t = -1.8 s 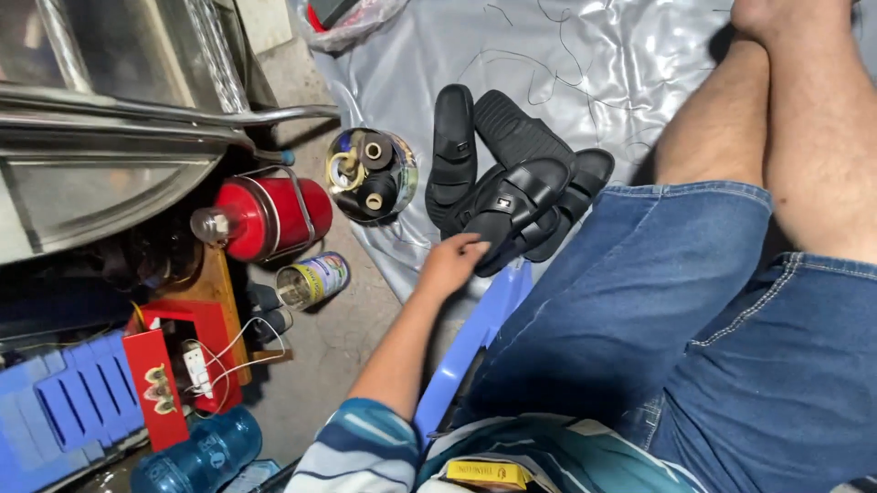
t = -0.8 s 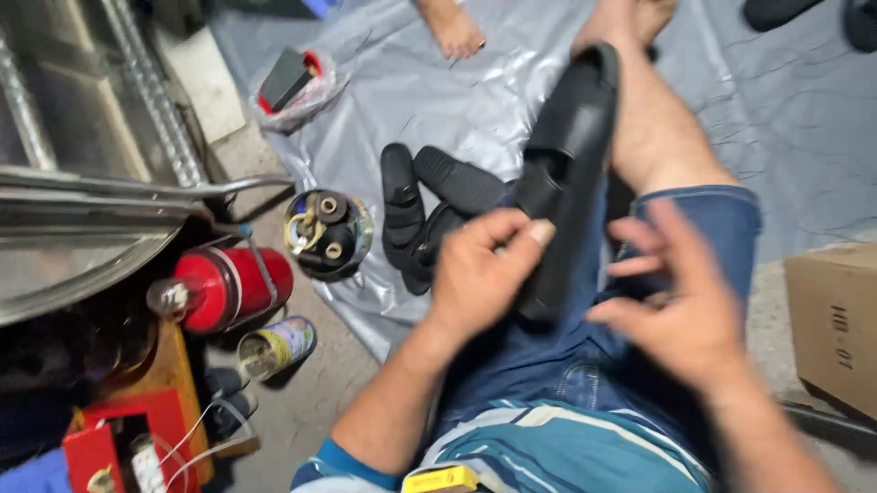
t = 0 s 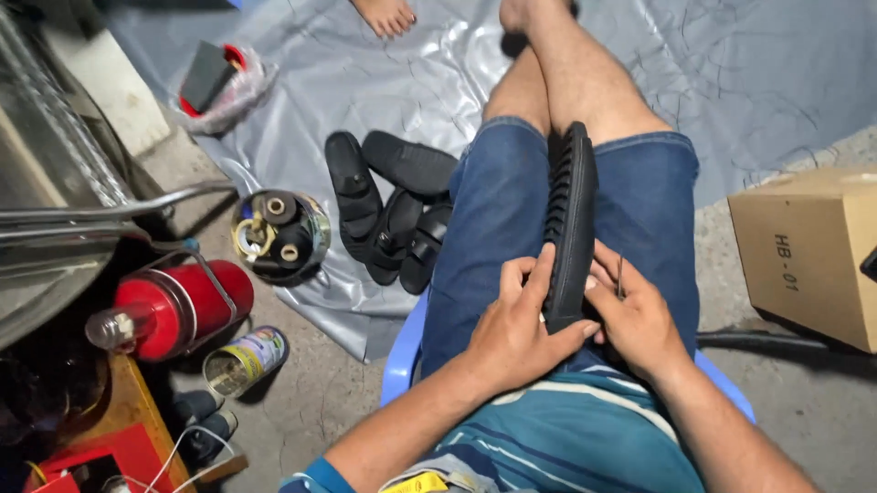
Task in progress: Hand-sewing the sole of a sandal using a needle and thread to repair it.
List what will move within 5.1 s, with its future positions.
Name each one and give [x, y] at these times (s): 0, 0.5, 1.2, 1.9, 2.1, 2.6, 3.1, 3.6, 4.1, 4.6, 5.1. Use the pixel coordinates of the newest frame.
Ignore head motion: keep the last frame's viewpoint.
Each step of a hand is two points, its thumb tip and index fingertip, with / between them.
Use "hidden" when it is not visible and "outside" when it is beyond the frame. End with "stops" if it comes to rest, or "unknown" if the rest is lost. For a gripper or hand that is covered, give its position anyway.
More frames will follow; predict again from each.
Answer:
black two-strap sandal: [571, 226] [575, 218] [577, 215] [577, 214] [576, 214] [576, 212] [573, 208] [579, 201] [584, 211] [579, 219] [579, 219]
sewing awl: [621, 278] [649, 290] [597, 305] [596, 304] [595, 304] [602, 303] [583, 292] [589, 296] [595, 299] [600, 302] [599, 309]
left hand: [576, 317]/[541, 242] [558, 326]/[552, 259] [563, 320]/[563, 270] [561, 320]/[561, 272] [564, 321]/[563, 272] [575, 320]/[574, 265] [532, 328]/[499, 232] [539, 312]/[539, 269] [561, 301]/[569, 294] [548, 317]/[579, 283] [557, 323]/[587, 282]
right hand: [581, 278]/[582, 234] [613, 281]/[603, 260] [621, 317]/[584, 300] [624, 317]/[583, 298] [622, 322]/[584, 301] [616, 310]/[592, 295] [587, 300]/[587, 269] [568, 298]/[557, 288] [597, 296]/[594, 280] [616, 335]/[585, 287] [625, 341]/[593, 293]

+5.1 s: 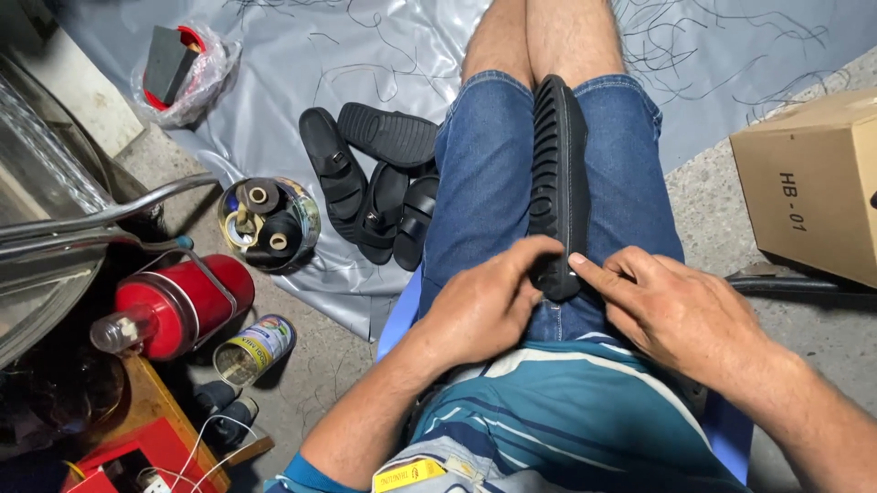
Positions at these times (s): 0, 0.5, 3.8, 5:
black two-strap sandal: [558, 185] [555, 176] [560, 189] [558, 210]
sewing awl: [584, 278] [584, 292] [693, 263] hidden
left hand: [536, 299]/[566, 253] [553, 307]/[552, 271] outside [573, 314]/[534, 239]
right hand: [612, 309]/[576, 262] [598, 300]/[570, 271] [660, 272]/[653, 265] outside

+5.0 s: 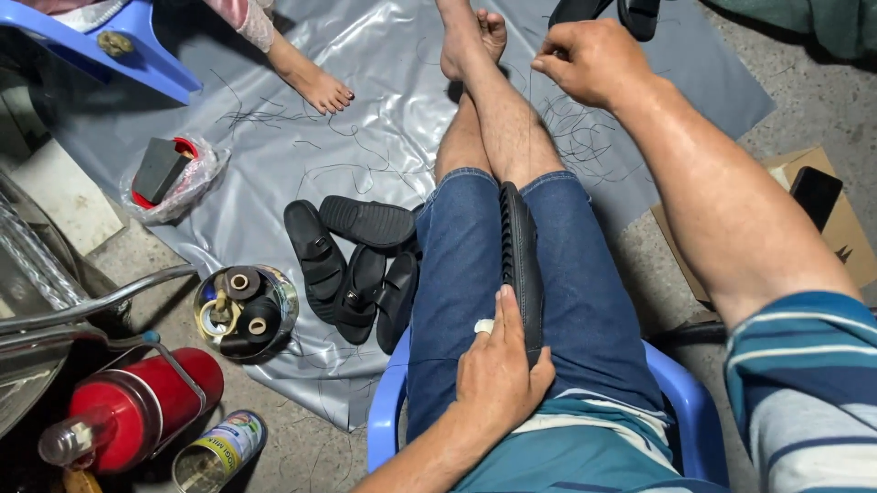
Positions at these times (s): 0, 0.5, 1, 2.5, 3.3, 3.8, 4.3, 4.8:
sewing awl: hidden [693, 287] [551, 351] [540, 334] [549, 337] [610, 323] [588, 328] [593, 347]
black sewing thread: [530, 144] [518, 237] [503, 354] [511, 333] [521, 329] [568, 323] [548, 324] [549, 350]
left hand: [546, 354]/[504, 290] [540, 367]/[503, 295] [523, 365]/[513, 346] [514, 359]/[515, 337] [508, 338]/[509, 320] [529, 351]/[540, 311] [544, 334]/[548, 323] [534, 362]/[541, 355]
right hand: [542, 69]/[550, 65] [658, 271]/[658, 249] [569, 385]/[542, 340] [544, 335]/[540, 328] [555, 350]/[539, 326] [644, 340]/[598, 310] [562, 342]/[552, 316] [566, 354]/[575, 357]

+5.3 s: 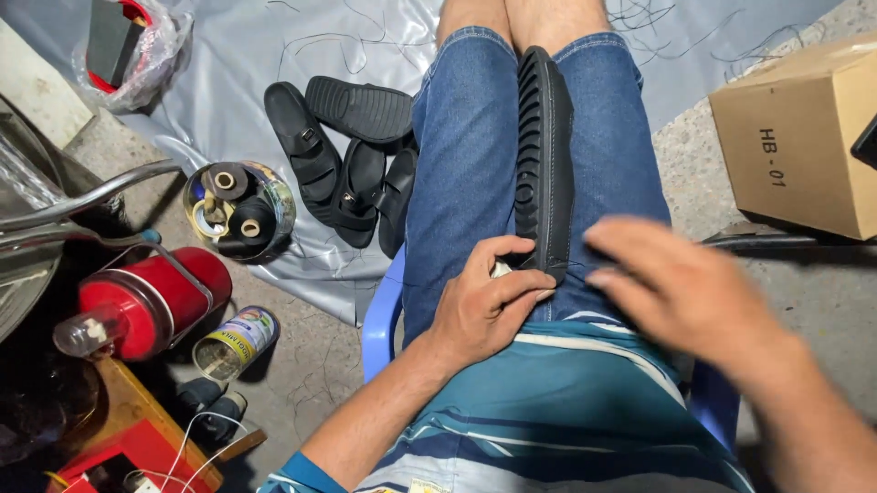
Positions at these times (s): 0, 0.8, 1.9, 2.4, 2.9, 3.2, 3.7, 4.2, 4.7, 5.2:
sewing awl: [603, 263] [712, 306] [612, 173] [615, 192] [566, 255] [562, 253] [567, 256] [560, 254] [560, 251] [567, 253]
black sewing thread: [570, 267] [595, 289] [552, 209] [551, 222] hidden hidden hidden [528, 262] [488, 268] [537, 256]
left hand: [541, 292]/[550, 284] [539, 295]/[536, 272] [530, 300]/[514, 236] [494, 274]/[501, 248] [530, 289]/[518, 254] [535, 287]/[523, 258] [533, 286]/[525, 259] [532, 281]/[522, 258] [467, 286]/[476, 281] [513, 264]/[539, 235]
right hand: [586, 294]/[577, 252] [644, 318]/[623, 315] [565, 161]/[562, 160] [580, 197]/[570, 194] [605, 270]/[557, 236] [602, 255]/[554, 240] [594, 276]/[551, 246] [575, 255]/[549, 245] [576, 263]/[557, 241] [579, 269]/[559, 241]

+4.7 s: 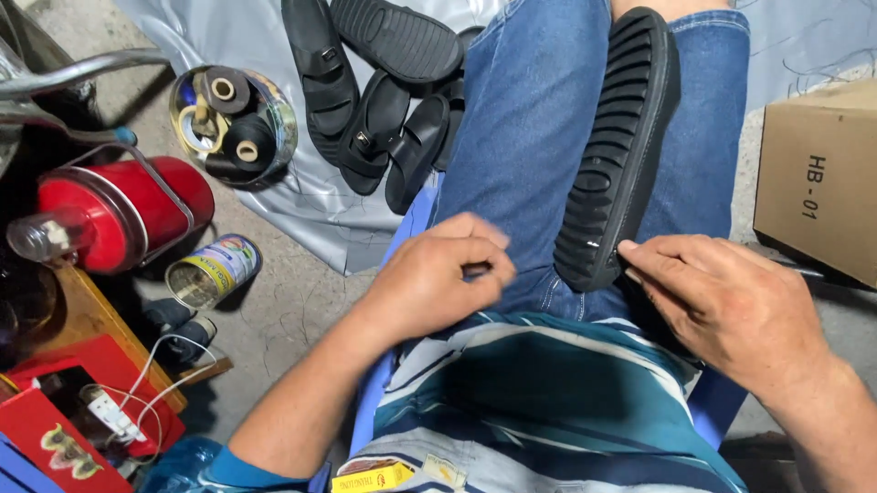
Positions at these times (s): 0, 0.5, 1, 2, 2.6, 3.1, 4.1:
black two-strap sandal: [618, 151] [630, 142] [633, 151] [643, 157] [642, 156] [633, 156] [629, 152]
sewing awl: [625, 257] [632, 261] [694, 259] hidden [679, 236] [670, 247] [636, 252]
black sewing thread: [541, 260] [597, 258] [654, 255] hidden [616, 239] [524, 235] hidden
left hand: [514, 276]/[522, 272] [578, 266]/[613, 238] [635, 301]/[646, 221] [590, 293]/[611, 286] [606, 319]/[612, 243] [486, 211]/[501, 219] [602, 284]/[598, 247]
right hand: [639, 273]/[625, 246] [640, 279]/[628, 247] [728, 302]/[681, 244] outside [648, 228]/[638, 219] [709, 277]/[667, 227] [674, 269]/[619, 238]

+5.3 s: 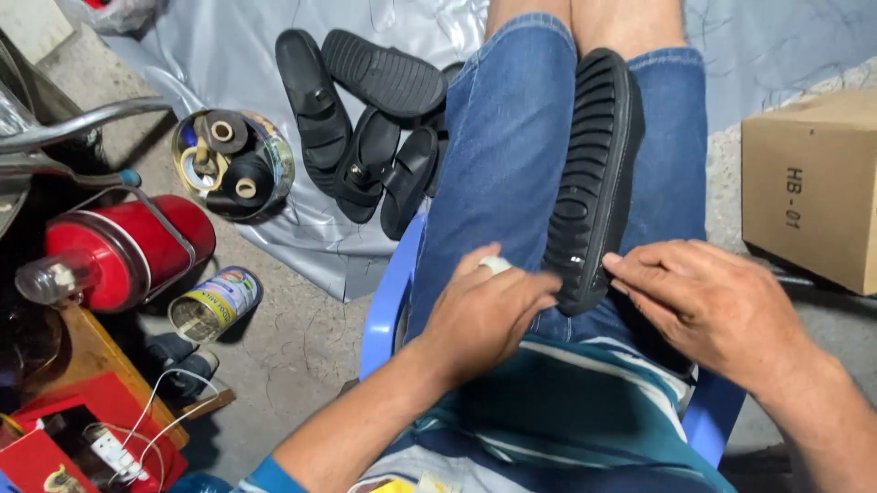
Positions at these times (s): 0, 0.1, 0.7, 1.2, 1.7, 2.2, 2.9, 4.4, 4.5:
sewing awl: [611, 273] [617, 267] [621, 268] [680, 258] [674, 290] [667, 278] [657, 263] [606, 256] [604, 255]
black sewing thread: [563, 274] [558, 271] [605, 269] [640, 268] [616, 285] [609, 273] [599, 258] hidden hidden
left hand: [546, 298]/[553, 270] [528, 301]/[544, 295] [554, 276]/[588, 243] [622, 301]/[628, 236] [593, 293]/[603, 286] [577, 299]/[587, 292] [569, 309]/[568, 239] [574, 287]/[578, 259] [577, 290]/[579, 263]
right hand: [624, 283]/[607, 254] [630, 288]/[611, 259] [627, 287]/[606, 258] [726, 298]/[677, 247] [624, 304]/[630, 311] outside [626, 249]/[615, 240] [641, 263]/[603, 250] [632, 261]/[602, 251]

